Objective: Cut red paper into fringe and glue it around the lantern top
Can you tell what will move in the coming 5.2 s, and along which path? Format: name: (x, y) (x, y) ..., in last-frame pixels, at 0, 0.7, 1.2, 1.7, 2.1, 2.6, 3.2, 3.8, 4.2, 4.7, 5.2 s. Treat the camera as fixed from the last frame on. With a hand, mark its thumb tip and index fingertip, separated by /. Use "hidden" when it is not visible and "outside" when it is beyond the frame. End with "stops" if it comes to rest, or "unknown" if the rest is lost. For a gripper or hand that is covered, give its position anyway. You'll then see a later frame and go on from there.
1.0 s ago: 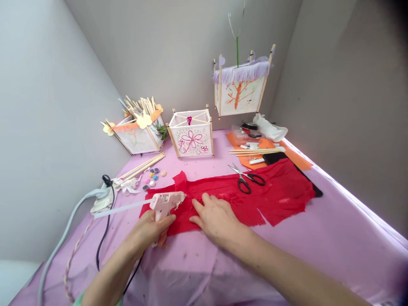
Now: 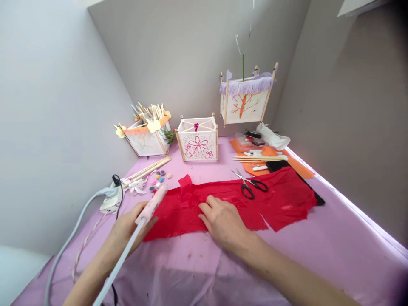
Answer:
pink hot glue gun: (153, 205) (152, 210) (140, 211) (144, 214) (147, 216) stops
red paper fringe strip: (204, 201) (201, 199) (205, 193) (205, 172) (232, 220) (261, 256) (280, 238) (181, 144) (188, 137) stops
right hand: (203, 214)/(205, 213) (195, 192)/(195, 194) (207, 179)/(206, 183) (213, 154)/(214, 160) (255, 213)/(254, 219) (291, 285)/(287, 289) (331, 255)/(323, 263) (216, 138)/(215, 140) (200, 152)/(197, 155) (189, 155)/(195, 150) (198, 147)/(203, 148)

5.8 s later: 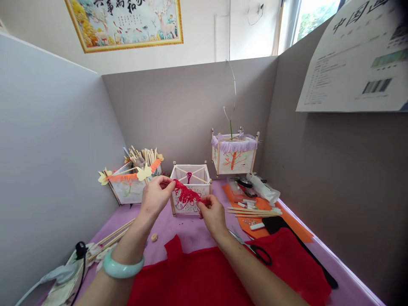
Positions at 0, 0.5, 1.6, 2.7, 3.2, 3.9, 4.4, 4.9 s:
red paper fringe strip: (187, 194) (191, 194) (187, 192) (190, 201) (191, 198) (191, 190) (200, 193) (200, 193)
left hand: (174, 183)/(173, 184) (172, 182)/(171, 185) (179, 177)/(178, 179) (182, 190)/(180, 193) (178, 189)/(176, 192) (172, 184)/(171, 186) (193, 188)/(192, 190) (193, 188)/(192, 190)
right hand: (198, 201)/(202, 201) (207, 192)/(209, 197) (197, 215)/(197, 222) (193, 205)/(197, 207) unknown

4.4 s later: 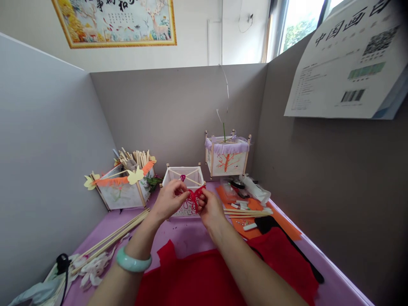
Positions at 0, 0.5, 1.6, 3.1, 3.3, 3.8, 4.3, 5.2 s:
red paper fringe strip: (194, 196) (194, 196) (198, 200) (184, 192) (185, 193) (185, 191) (183, 193) (176, 198)
left hand: (187, 191)/(186, 194) (187, 191)/(186, 193) (196, 197)/(196, 200) (167, 192)/(166, 194) (167, 190)/(165, 194) (166, 189)/(165, 192) (164, 191)/(165, 192) (163, 191)/(164, 192)
right hand: (202, 189)/(205, 193) (199, 190)/(200, 193) (201, 189)/(202, 192) (207, 200)/(203, 186) (206, 199)/(202, 186) (206, 199)/(203, 186) (202, 195)/(198, 186) (167, 186)/(167, 186)

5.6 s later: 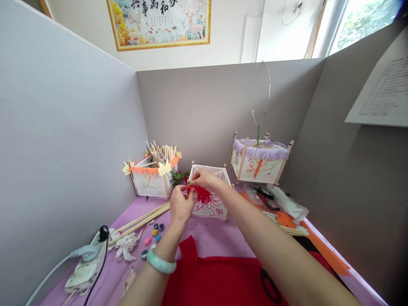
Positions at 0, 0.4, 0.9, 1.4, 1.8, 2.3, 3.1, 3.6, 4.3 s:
red paper fringe strip: (201, 194) (201, 193) (203, 194) (211, 194) (212, 193) (208, 191) (209, 191) (208, 191) (214, 193)
left hand: (192, 190)/(187, 188) (199, 213)/(194, 222) (194, 187)/(196, 187) (193, 189)/(198, 187) (195, 189)/(199, 188) (227, 190)/(229, 191) (225, 187)/(229, 188) (229, 186)/(229, 187) (230, 187)/(230, 186)
right hand: (192, 185)/(193, 184) (206, 179)/(204, 181) (207, 187)/(207, 186) (230, 188)/(227, 190) (235, 189)/(232, 191) (236, 190)/(233, 191) (237, 189)/(235, 187) (236, 192)/(234, 187) (236, 194)/(235, 188)

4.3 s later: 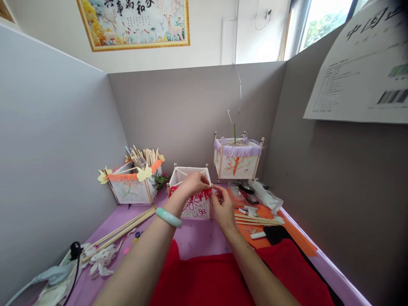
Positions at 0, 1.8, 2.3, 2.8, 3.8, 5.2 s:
right hand: (214, 193)/(213, 187) (214, 201)/(209, 188) (214, 202)/(209, 189) (215, 201)/(212, 194) (196, 199)/(190, 188) (202, 202)/(192, 187)

